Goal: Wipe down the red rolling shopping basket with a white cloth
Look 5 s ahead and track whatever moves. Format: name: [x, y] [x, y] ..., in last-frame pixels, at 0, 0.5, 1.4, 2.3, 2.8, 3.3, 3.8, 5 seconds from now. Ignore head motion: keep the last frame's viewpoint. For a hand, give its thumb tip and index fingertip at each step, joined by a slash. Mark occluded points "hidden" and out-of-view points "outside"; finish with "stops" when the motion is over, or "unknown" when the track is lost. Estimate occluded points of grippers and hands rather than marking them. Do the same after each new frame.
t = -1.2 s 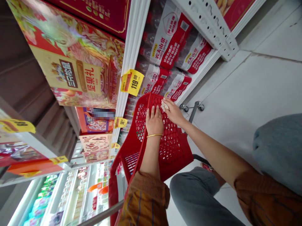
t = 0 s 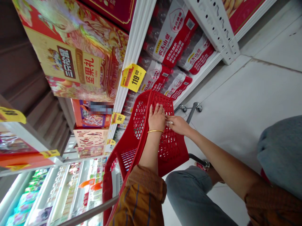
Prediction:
small white cloth: [169, 122] [166, 104] [170, 122] [171, 103] [170, 114] [167, 97] [165, 101] [159, 98]
left hand: [163, 116]/[165, 108] [163, 113]/[165, 106] [165, 114]/[166, 107] [165, 112]/[164, 104] [165, 111]/[165, 103] [160, 110]/[159, 100] [161, 110]/[159, 101] [156, 111]/[156, 102]
right hand: [168, 123]/[163, 123] [168, 107]/[162, 99] [171, 124]/[165, 121] [169, 105]/[167, 100] [169, 117]/[166, 110] [165, 98]/[165, 95] [164, 107]/[159, 100] [160, 104]/[154, 98]

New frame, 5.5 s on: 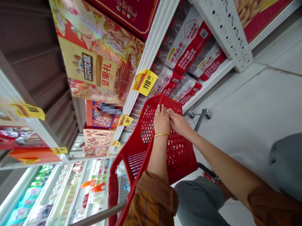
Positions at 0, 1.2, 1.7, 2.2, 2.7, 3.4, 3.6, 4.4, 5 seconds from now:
red rolling shopping basket: [153, 146] [146, 152] [144, 155] [144, 157] [144, 158] stops
small white cloth: [169, 112] [166, 107] hidden hidden hidden hidden hidden [158, 124] [157, 135]
left hand: [166, 115]/[166, 108] [163, 123]/[161, 110] [163, 129]/[158, 118] [163, 128]/[158, 118] [162, 135]/[156, 123] [159, 137]/[155, 128] [160, 137]/[155, 129] [158, 147]/[153, 137] [157, 146]/[152, 137]
right hand: [170, 119]/[164, 114] [165, 108]/[162, 109] [162, 106]/[155, 106] [161, 113]/[155, 114] [160, 115]/[156, 119] [160, 128]/[154, 129] [161, 128]/[155, 129] [163, 127]/[155, 127] [162, 136]/[152, 137]

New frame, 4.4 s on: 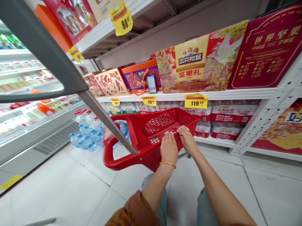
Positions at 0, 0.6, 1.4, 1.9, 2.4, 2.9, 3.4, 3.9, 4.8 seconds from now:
small white cloth: [180, 130] [175, 135] [175, 134] [168, 137] [166, 137] [163, 138] [159, 142] [162, 138] hidden
left hand: [172, 143]/[172, 134] [174, 142]/[173, 134] [166, 147]/[164, 137] [165, 147]/[164, 137] [161, 150]/[161, 139] [158, 150]/[158, 139] [156, 151]/[156, 139] [150, 156]/[152, 143] [152, 156]/[151, 144]
right hand: [182, 135]/[175, 130] [177, 139]/[170, 133] [177, 140]/[170, 133] [169, 146]/[161, 138] [171, 145]/[163, 137] [165, 148]/[157, 139] [158, 153]/[147, 144] [164, 147]/[155, 141] [154, 152]/[147, 143]

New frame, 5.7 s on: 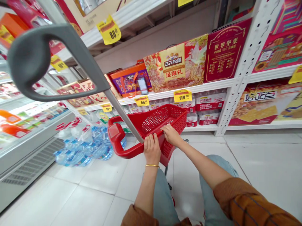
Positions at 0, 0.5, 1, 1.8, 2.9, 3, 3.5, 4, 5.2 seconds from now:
red rolling shopping basket: [153, 130] [154, 131] [150, 135] [148, 136] [147, 137] [147, 137] [147, 138] [145, 138] [144, 138]
left hand: [156, 142]/[155, 134] [154, 143]/[151, 136] [146, 145]/[144, 140] [153, 143]/[152, 140] [150, 145]/[152, 141] [150, 145]/[151, 142] [149, 146]/[150, 142] [144, 147]/[145, 145] [158, 148]/[160, 142]
right hand: [165, 133]/[159, 130] [162, 136]/[157, 132] [156, 143]/[151, 136] [161, 143]/[157, 137] [156, 146]/[151, 139] [157, 146]/[151, 139] [165, 143]/[160, 138] [163, 146]/[160, 140] [161, 146]/[157, 142]

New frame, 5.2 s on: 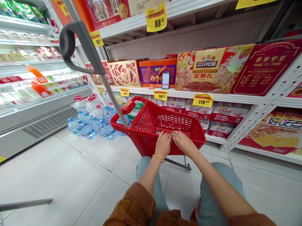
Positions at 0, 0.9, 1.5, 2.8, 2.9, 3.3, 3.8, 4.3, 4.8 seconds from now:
red rolling shopping basket: [159, 127] [158, 127] [158, 127] [155, 128] [155, 128] [153, 127] stops
left hand: [170, 140]/[173, 135] [170, 140]/[173, 135] [168, 140]/[172, 135] [165, 140]/[167, 136] [165, 139]/[166, 135] [173, 144]/[176, 137] stops
right hand: [174, 139]/[170, 134] [187, 142]/[186, 135] [174, 141]/[170, 134] [180, 144]/[178, 137] [179, 144]/[177, 137] [178, 146]/[173, 138] [187, 146]/[184, 140] [181, 144]/[176, 137] [179, 144]/[175, 138]

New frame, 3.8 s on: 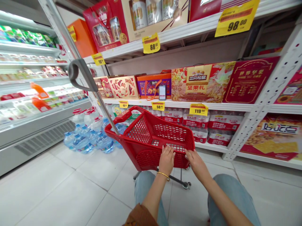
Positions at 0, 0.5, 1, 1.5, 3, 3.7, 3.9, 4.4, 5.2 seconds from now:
small white cloth: hidden hidden hidden hidden [176, 165] [173, 168] [174, 169] [181, 161] [179, 162]
left hand: [174, 153]/[175, 149] [172, 153]/[175, 148] [172, 153]/[174, 149] [172, 154]/[174, 149] [172, 166]/[174, 165] [171, 165]/[174, 164] [171, 165]/[174, 165] [171, 165]/[174, 165] [168, 166]/[171, 165]
right hand: [187, 157]/[183, 150] [181, 155]/[175, 148] [179, 155]/[175, 149] [189, 157]/[183, 151] [180, 170]/[172, 163] [177, 172]/[169, 164] [177, 171]/[170, 164] [182, 164]/[175, 158] [179, 165]/[173, 159]

